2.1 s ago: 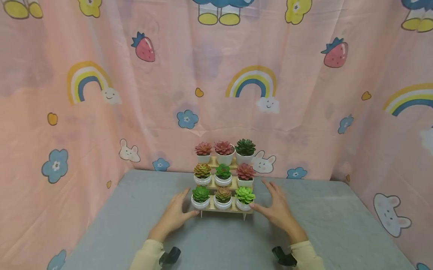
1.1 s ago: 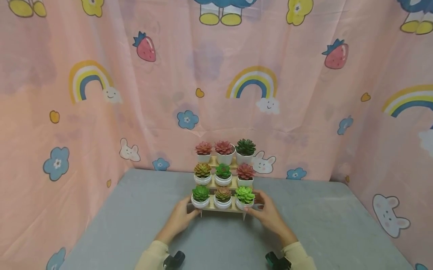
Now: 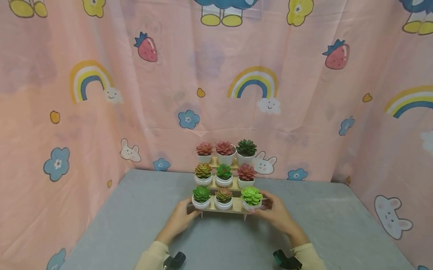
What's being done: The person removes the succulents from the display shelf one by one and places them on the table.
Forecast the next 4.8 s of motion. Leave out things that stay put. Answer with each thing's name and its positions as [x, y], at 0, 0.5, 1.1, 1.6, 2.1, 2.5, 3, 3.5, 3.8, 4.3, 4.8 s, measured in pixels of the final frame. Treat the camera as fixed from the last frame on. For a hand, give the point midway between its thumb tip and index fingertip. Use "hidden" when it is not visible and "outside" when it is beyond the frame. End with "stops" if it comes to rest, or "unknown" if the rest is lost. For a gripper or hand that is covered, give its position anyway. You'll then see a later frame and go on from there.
light green succulent in round white pot: [252, 199] [265, 193] [274, 189] [274, 196] [273, 200] stops
right hand: [259, 199] [269, 193] [278, 190] [280, 199] [281, 201] [281, 200] [283, 193] [281, 189] [276, 187] [261, 190] [243, 198]

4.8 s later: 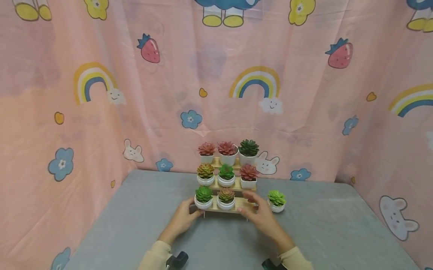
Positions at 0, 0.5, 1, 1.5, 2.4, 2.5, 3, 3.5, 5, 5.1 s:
orange-green succulent in round white pot: [226, 199] [226, 199] [226, 199] [227, 198] [236, 201] [238, 201] [250, 201] [268, 196] [299, 199] [300, 200]
right hand: [245, 199] [235, 198] [233, 197] [232, 197] [241, 199] [243, 200] [256, 199] [273, 193] [305, 198] [305, 199]

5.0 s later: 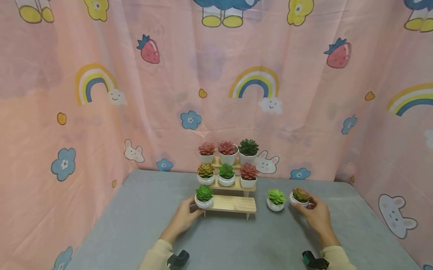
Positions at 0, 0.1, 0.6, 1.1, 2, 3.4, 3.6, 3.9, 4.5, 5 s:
right hand: [305, 198] [306, 199] [305, 202] [304, 200] [301, 191] [239, 201] [230, 201] [222, 198] [215, 195] [210, 196]

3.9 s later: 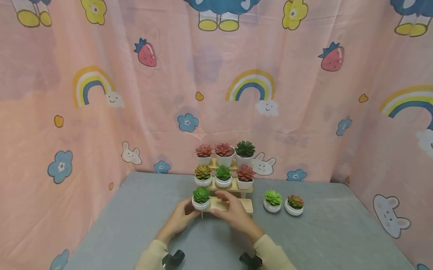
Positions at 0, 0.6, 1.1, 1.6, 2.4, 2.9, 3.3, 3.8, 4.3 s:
green succulent in round white pot: [201, 198] [201, 198] [201, 199] [203, 199] [220, 201] [240, 199] [254, 197] [270, 196] [284, 191]
right hand: [219, 199] [212, 197] [207, 197] [208, 199] [225, 201] [245, 199] [261, 196] [275, 195] [288, 191]

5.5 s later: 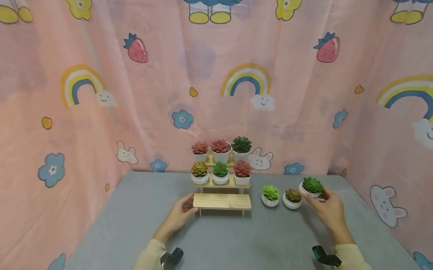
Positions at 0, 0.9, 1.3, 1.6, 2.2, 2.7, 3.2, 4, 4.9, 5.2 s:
green succulent in round white pot: [311, 187] [316, 198] stops
right hand: [314, 188] [320, 198] [320, 200] [321, 199] [326, 191] [323, 185] [307, 185] [282, 191] [262, 181] [254, 176]

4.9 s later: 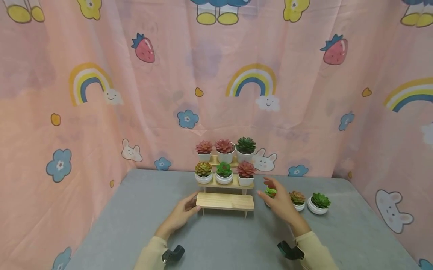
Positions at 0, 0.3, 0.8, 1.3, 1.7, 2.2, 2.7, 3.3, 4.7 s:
red succulent in square white pot: [246, 173] [246, 173] [246, 173] [246, 173] [247, 173] [252, 173] [259, 182] [270, 195] [280, 212]
right hand: [266, 182] [258, 177] [253, 173] [253, 173] [254, 173] [260, 172] [264, 181] [276, 192] [286, 211]

